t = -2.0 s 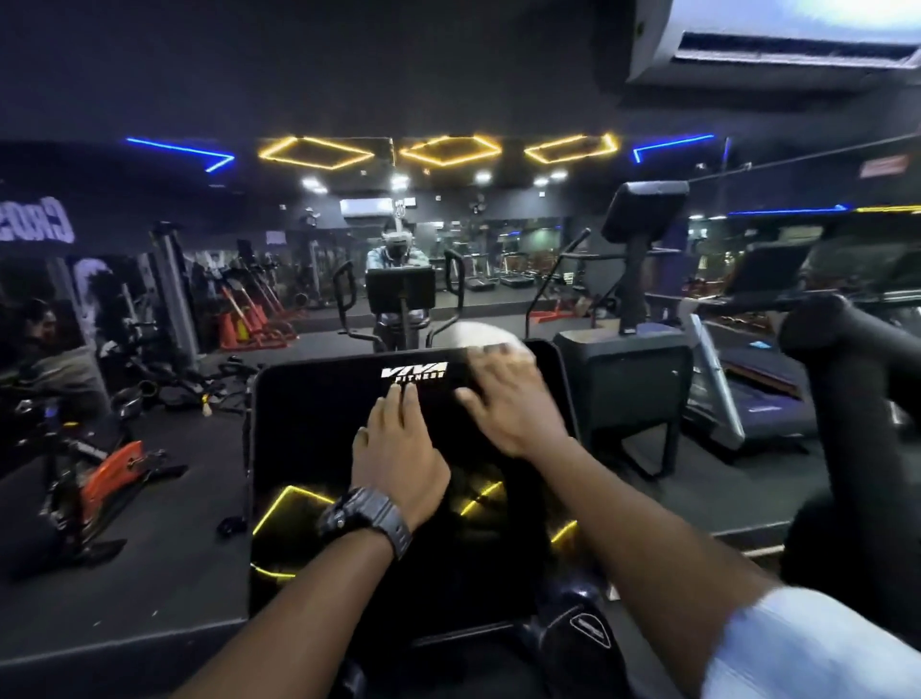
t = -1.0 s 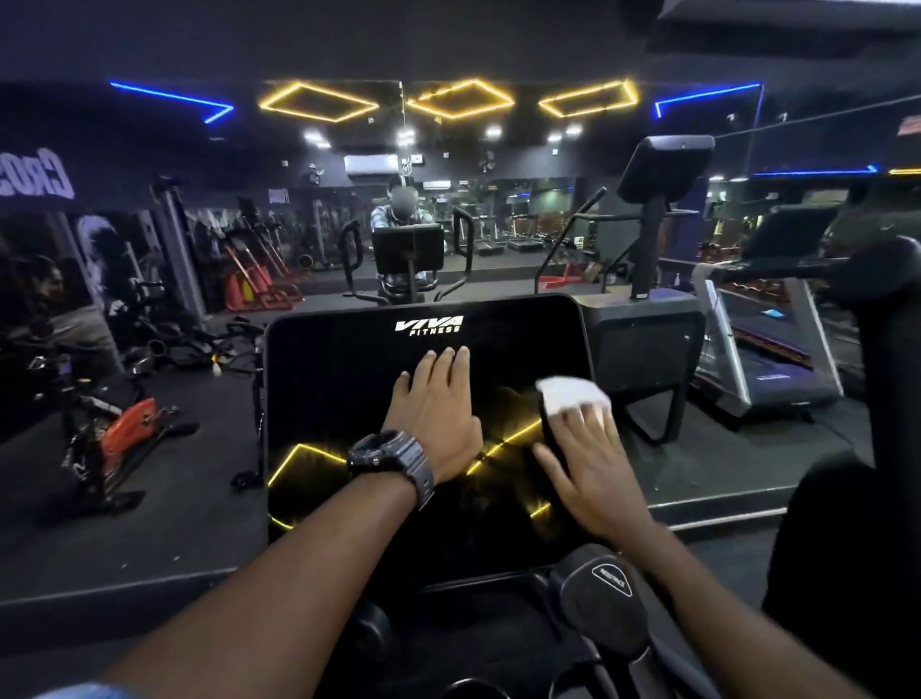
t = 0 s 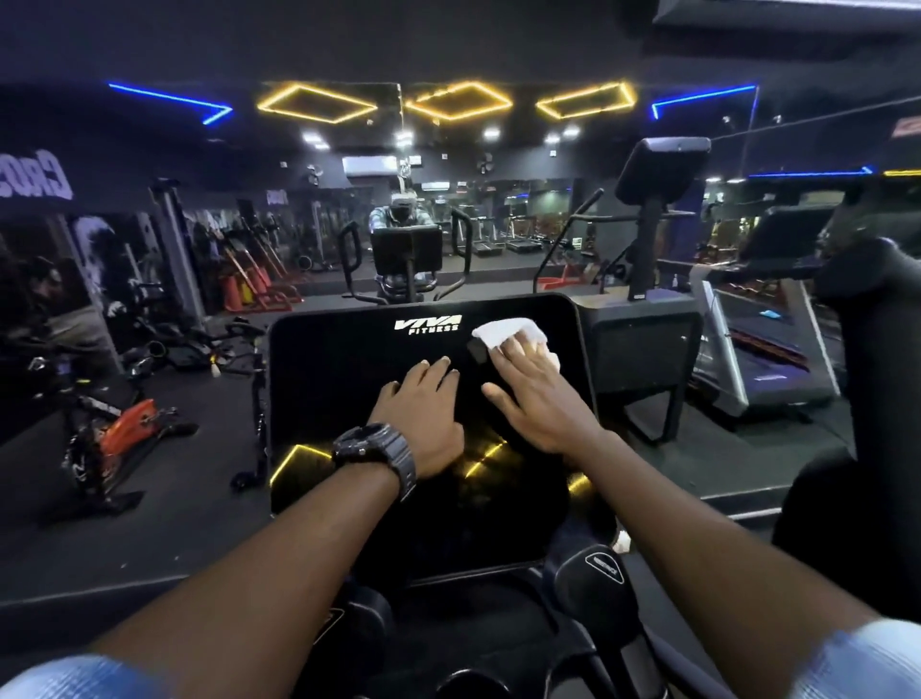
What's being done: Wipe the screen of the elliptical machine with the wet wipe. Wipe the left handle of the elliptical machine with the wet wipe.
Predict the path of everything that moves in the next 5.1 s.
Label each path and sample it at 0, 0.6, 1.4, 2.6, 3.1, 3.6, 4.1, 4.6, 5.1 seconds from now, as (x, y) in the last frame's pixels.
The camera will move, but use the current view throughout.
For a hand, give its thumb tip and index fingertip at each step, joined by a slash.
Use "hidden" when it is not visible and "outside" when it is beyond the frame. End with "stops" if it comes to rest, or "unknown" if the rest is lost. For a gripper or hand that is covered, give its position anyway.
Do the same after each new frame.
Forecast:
white wet wipe: (512, 342) (20, 300) outside outside outside outside outside outside outside
left hand: (454, 417)/(455, 363) outside outside outside outside outside outside outside outside
right hand: (488, 385)/(495, 343) (11, 372)/outside outside unknown

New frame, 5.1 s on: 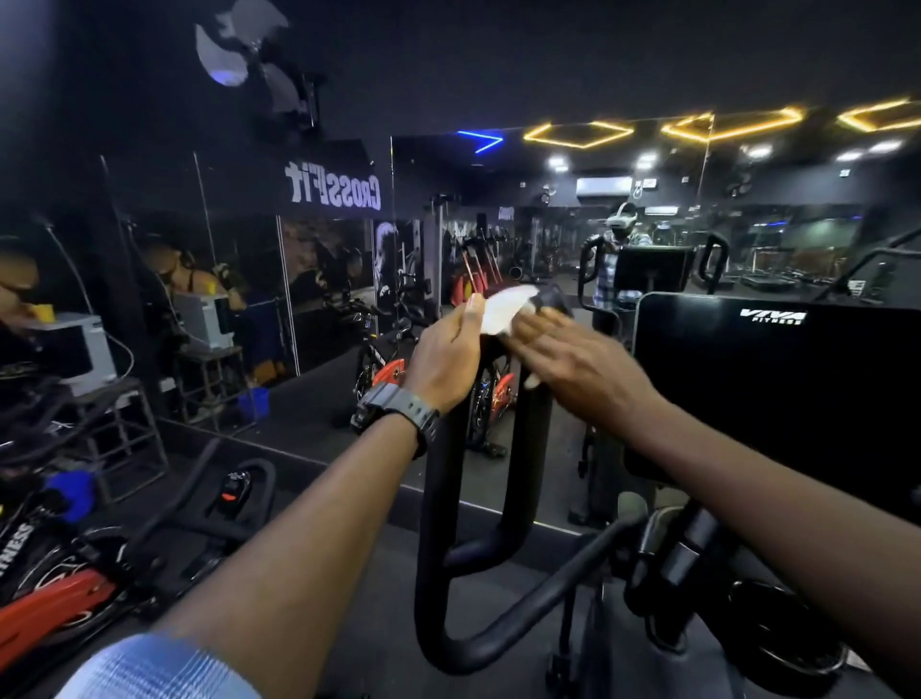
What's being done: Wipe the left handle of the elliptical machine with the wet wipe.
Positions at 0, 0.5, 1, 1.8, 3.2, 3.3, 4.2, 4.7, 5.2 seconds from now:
white wet wipe: (507, 308) (505, 377) (479, 525) (537, 411) (507, 426) (512, 365) (546, 477) (520, 480) (476, 536)
left hand: (474, 294)/(497, 321) (515, 307)/(520, 301) (513, 329)/(504, 296) (520, 416)/(528, 391) (485, 527)/(505, 526) (476, 532)/(493, 528) (444, 557)/(443, 532) (418, 555)/(429, 519) (412, 544)/(422, 520)
right hand: (539, 349)/(512, 329) (534, 381)/(519, 371) (504, 531)/(473, 521) (522, 491)/(532, 435) (600, 387)/(503, 424) (613, 340)/(508, 367) (493, 578)/(528, 490) (488, 591)/(485, 502) (459, 595)/(469, 523)

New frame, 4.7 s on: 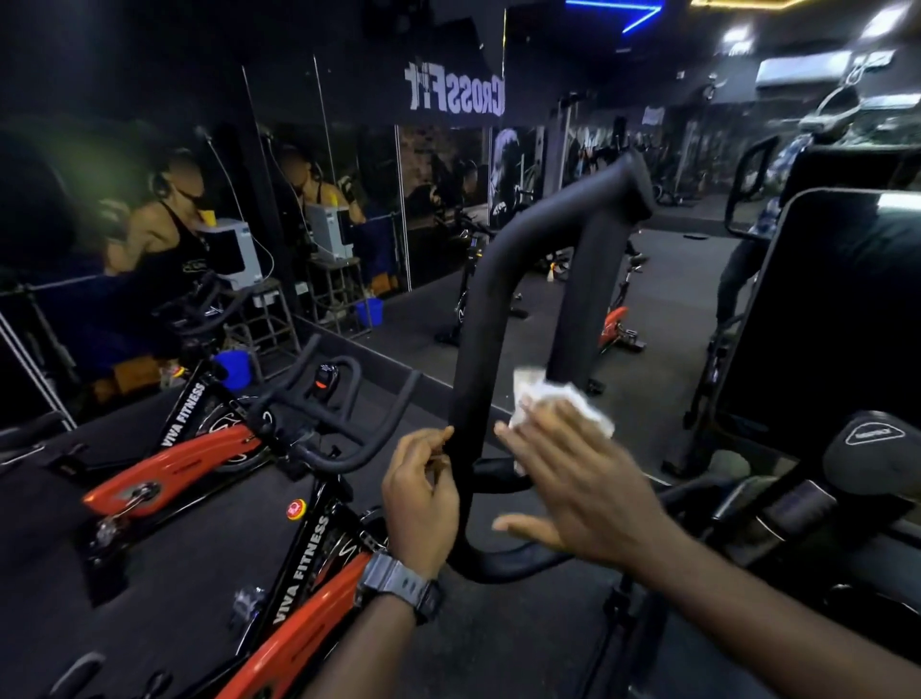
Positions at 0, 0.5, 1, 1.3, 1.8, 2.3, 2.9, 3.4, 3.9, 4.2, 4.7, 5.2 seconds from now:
white wet wipe: (555, 408) (498, 458) (525, 441) (528, 442) (504, 453) (495, 453) (477, 337) (485, 302) (471, 336) (467, 302) (468, 319) (510, 236)
left hand: (437, 464)/(452, 431) (435, 453)/(447, 431) (431, 449)/(452, 433) (433, 451)/(450, 433) (432, 452)/(448, 431) (411, 433)/(450, 428) (383, 413)/(453, 419) (386, 422)/(454, 423) (390, 339)/(480, 350) (359, 295)/(474, 311) (368, 302)/(454, 306) (376, 303)/(461, 309)
right hand: (493, 516)/(512, 424) (467, 512)/(495, 444) (465, 482)/(477, 464) (459, 481)/(473, 468) (462, 485)/(478, 478) (472, 489)/(467, 484) (452, 312)/(521, 300) (454, 294)/(521, 273) (415, 386)/(469, 331) (433, 373)/(461, 322) (441, 390)/(466, 341) (489, 231)/(517, 241)

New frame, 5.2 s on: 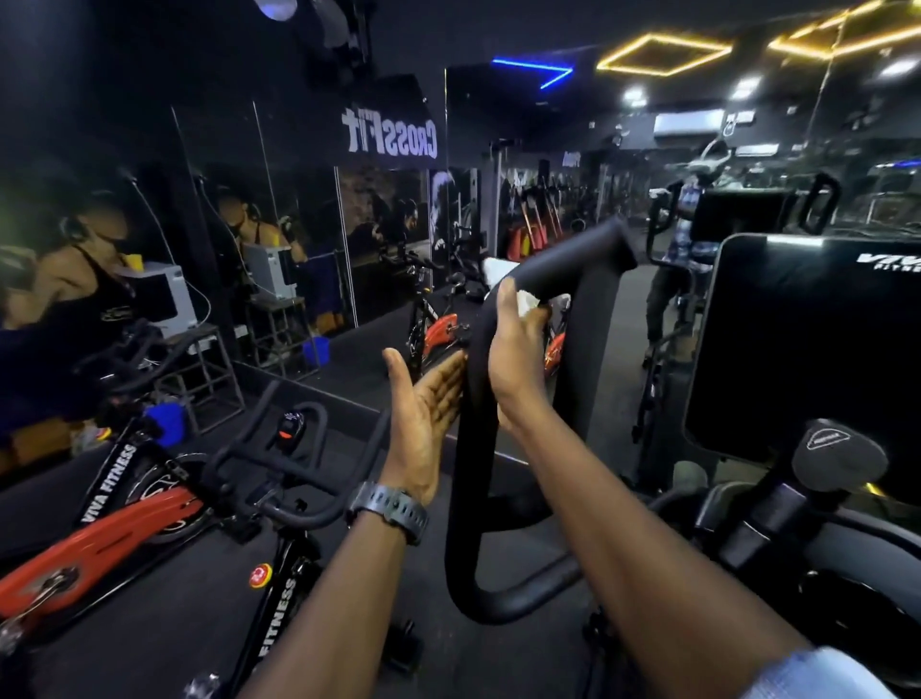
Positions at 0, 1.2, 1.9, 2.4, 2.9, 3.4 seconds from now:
white wet wipe: (508, 285) (498, 455) (483, 489) (444, 565) (463, 580) (473, 587)
left hand: (395, 356)/(464, 354) (451, 461)/(473, 449) (430, 490)/(460, 485) (444, 556)/(460, 565) (441, 574)/(466, 571) (447, 598)/(466, 578)
right hand: (494, 283)/(510, 288) (561, 468)/(548, 442) (481, 511)/(490, 526) (448, 602)/(448, 601) (454, 608)/(472, 575) (486, 572)/(483, 597)

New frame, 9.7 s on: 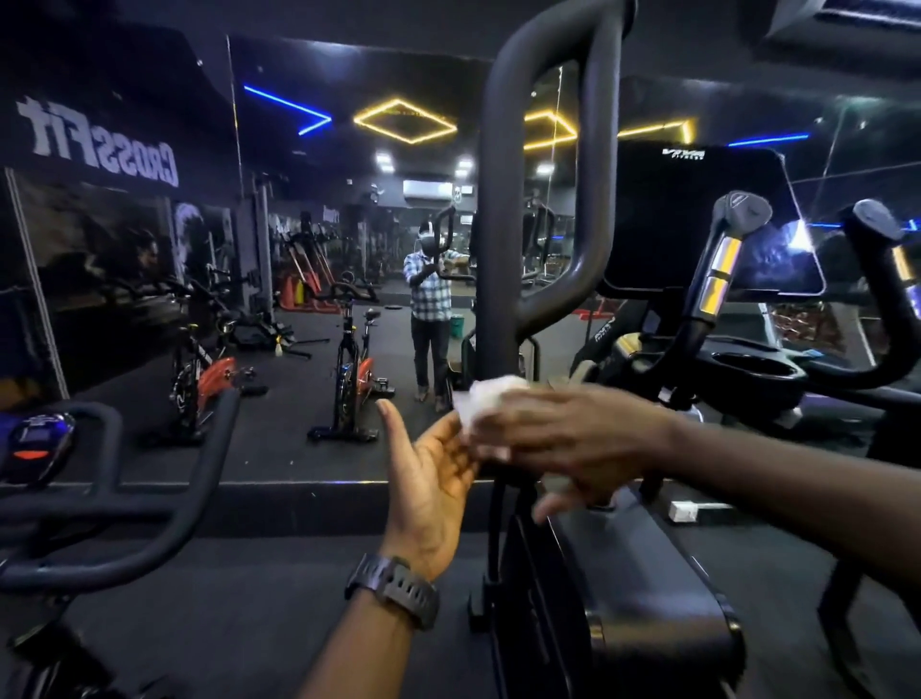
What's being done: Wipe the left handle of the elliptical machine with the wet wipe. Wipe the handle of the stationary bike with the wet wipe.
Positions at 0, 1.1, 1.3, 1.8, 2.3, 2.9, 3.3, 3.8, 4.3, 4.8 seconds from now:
white wet wipe: (489, 404) (476, 358) (472, 375) (390, 302) (173, 483) (144, 528) (13, 555) (7, 578) (32, 574) (31, 590)
left hand: (387, 403)/(485, 404) (363, 361)/(469, 369) (357, 350)/(472, 365) (249, 318)/(370, 335) outside/(11, 448) outside/(24, 522) outside outside/(14, 516) outside/(52, 487) outside/(85, 475)
right hand: (520, 498)/(478, 413) (510, 469)/(466, 381) (505, 502)/(465, 406) (372, 358)/(378, 338) (187, 475)/(163, 459) (99, 591)/(111, 554) outside outside/(1, 581) (4, 585)/(28, 553) (22, 605)/(37, 584)

